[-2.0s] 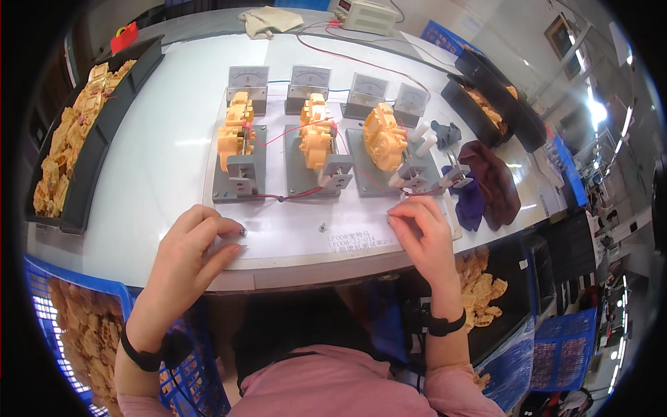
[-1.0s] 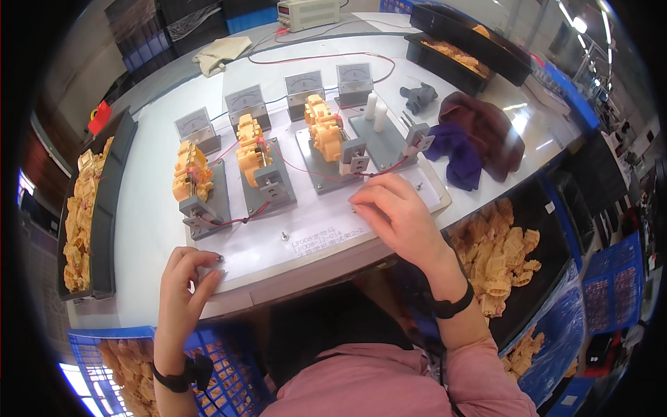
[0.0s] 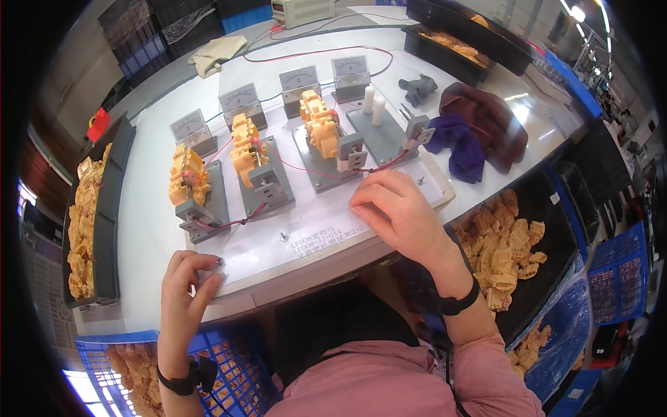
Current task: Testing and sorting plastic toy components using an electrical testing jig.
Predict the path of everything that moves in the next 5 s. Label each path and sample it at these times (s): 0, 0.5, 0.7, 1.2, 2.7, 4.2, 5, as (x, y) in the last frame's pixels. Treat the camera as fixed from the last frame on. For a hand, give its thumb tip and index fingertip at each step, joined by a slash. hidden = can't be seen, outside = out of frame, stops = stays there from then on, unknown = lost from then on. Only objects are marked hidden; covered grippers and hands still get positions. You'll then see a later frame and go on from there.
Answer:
left hand: (217, 281)/(212, 265) (217, 281)/(211, 266) (219, 279)/(214, 265) (220, 279)/(214, 264) (227, 268)/(225, 259) stops
right hand: (359, 211)/(361, 204) (358, 210)/(360, 203) (361, 209)/(363, 203) (361, 204)/(362, 198) (309, 236)/(308, 225) (303, 231)/(300, 220) (305, 229)/(304, 221)

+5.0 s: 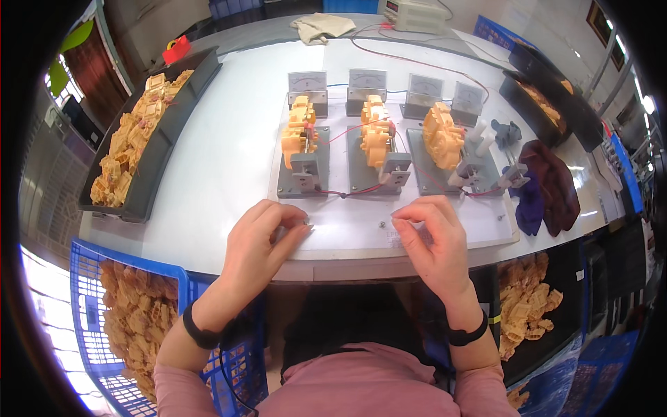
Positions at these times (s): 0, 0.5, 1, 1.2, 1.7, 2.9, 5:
left hand: (302, 231)/(297, 220) (294, 231)/(291, 220) (290, 231)/(287, 221) (296, 230)/(293, 221) (298, 229)/(293, 220) (303, 228)/(298, 215) (394, 64)/(415, 54)
right hand: (399, 224)/(402, 216) (393, 225)/(400, 219) (390, 225)/(396, 220) (395, 226)/(402, 220) (394, 227)/(400, 219) (312, 207)/(324, 163) (450, 193)/(469, 168)

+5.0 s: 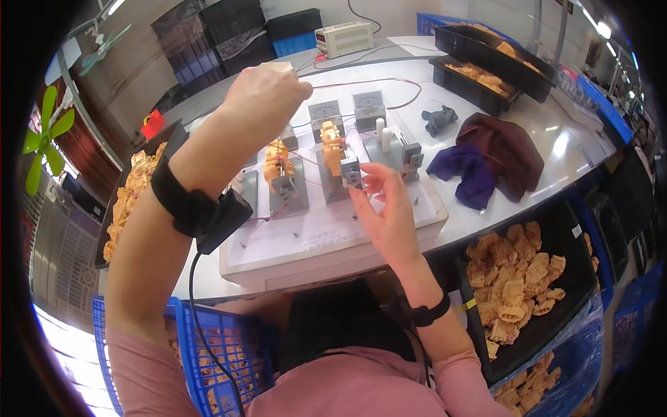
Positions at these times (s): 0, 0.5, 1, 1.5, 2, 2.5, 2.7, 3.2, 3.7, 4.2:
orange plastic toy gearbox: hidden hidden hidden (313, 239) (486, 316) hidden hidden hidden hidden hidden
orange plastic toy gearbox: (332, 147) (336, 145) (323, 141) (399, 235) (511, 365) hidden hidden hidden hidden hidden
left hand: (278, 107)/(295, 91) (320, 156)/(323, 153) (305, 142)/(315, 128) (361, 251)/(399, 196) (546, 309)/(549, 299) (551, 327)/(586, 283) (539, 273)/(562, 205) (413, 319)/(451, 218) (197, 244)/(194, 198) (156, 264)/(157, 241)
right hand: (353, 194)/(364, 166) (335, 198)/(344, 177) (329, 194)/(341, 178) (387, 247)/(420, 188) (519, 374)/(536, 328) unknown

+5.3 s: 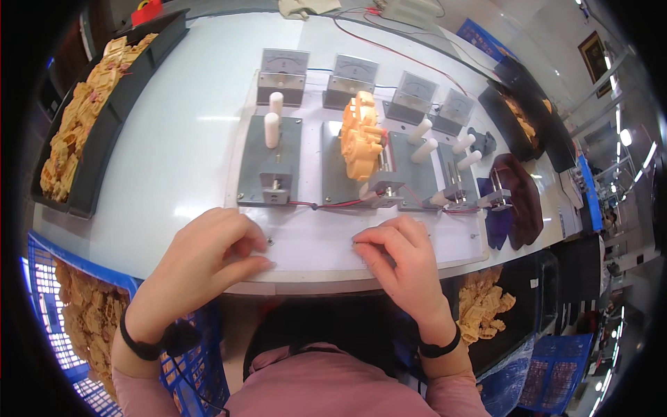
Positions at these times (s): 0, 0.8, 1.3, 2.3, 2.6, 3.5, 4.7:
orange plastic toy gearbox: (361, 136) (361, 136) (361, 136) (361, 136) (361, 136) (361, 136) (347, 126)
left hand: (262, 270)/(253, 250) (238, 274)/(213, 255) (238, 278)/(216, 258) (257, 271)/(247, 253) (255, 271)/(248, 251) (270, 263)/(260, 245) (378, 140)/(349, 86)
right hand: (360, 248)/(364, 241) (345, 252)/(355, 242) (343, 255)/(352, 244) (354, 249)/(361, 243) (353, 251)/(363, 240) (389, 231)/(400, 215) (358, 238)/(372, 193)

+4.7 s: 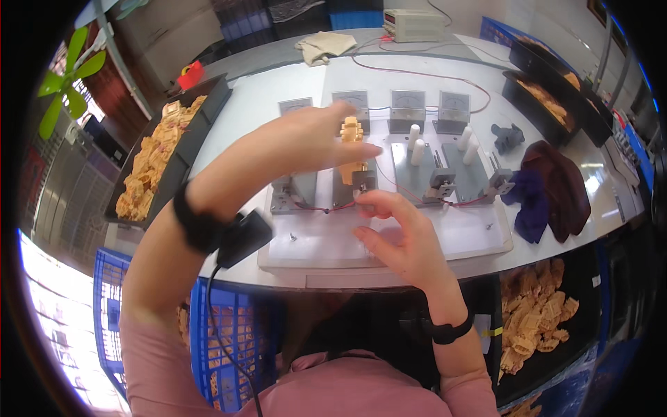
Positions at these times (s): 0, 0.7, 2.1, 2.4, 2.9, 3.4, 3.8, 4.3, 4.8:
orange plastic toy gearbox: (352, 149) (259, 116) hidden hidden hidden hidden hidden hidden hidden
orange plastic toy gearbox: hidden hidden (210, 324) (167, 298) (191, 207) (234, 185) (247, 152) (298, 166) (288, 160)
left hand: (367, 154)/(346, 117) (271, 113)/(254, 85) (217, 331)/(205, 320) (160, 299)/(165, 294) (170, 190)/(189, 186) (224, 160)/(247, 163) (234, 135)/(252, 129) (328, 139)/(307, 119) (137, 230)/(147, 226)
right hand: (359, 234)/(363, 195) (375, 234)/(379, 199) (449, 187)/(449, 156) (449, 191)/(448, 159) (336, 240)/(331, 205) (301, 226)/(306, 189) (293, 242)/(291, 206) (291, 246)/(290, 207) (303, 239)/(304, 230)

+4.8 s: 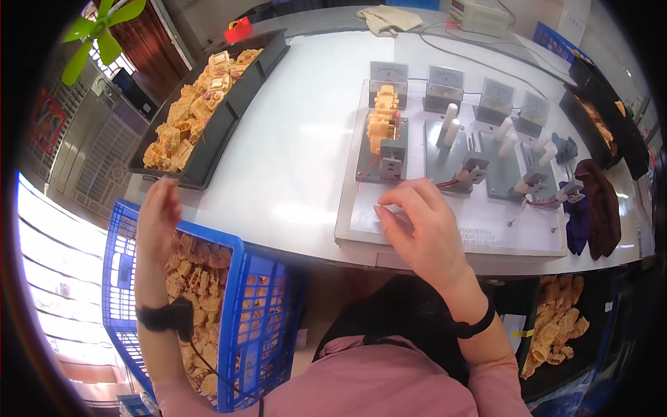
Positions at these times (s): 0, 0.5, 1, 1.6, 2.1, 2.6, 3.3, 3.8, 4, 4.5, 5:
orange plastic toy gearbox: hidden hidden hidden (137, 226) (365, 81) (370, 78) (375, 68) (391, 84) (410, 107) (462, 136) (461, 123)
left hand: (167, 185)/(179, 181) (235, 310)/(233, 311) (222, 334)/(220, 332) (130, 236)/(140, 229) (345, 52)/(378, 56) (364, 43)/(392, 67) (390, 30)/(424, 65) (414, 60)/(402, 58) (451, 90)/(429, 71) (465, 112)/(448, 81) (217, 287)/(214, 284)
right hand: (385, 213)/(390, 202) (382, 214)/(386, 209) (381, 215)/(384, 209) (469, 197)/(481, 180) (459, 194)/(476, 164) (456, 196)/(474, 162) (452, 206)/(464, 178) (449, 206)/(461, 179) (452, 205)/(464, 178) (477, 190)/(484, 162) (501, 180)/(503, 166)

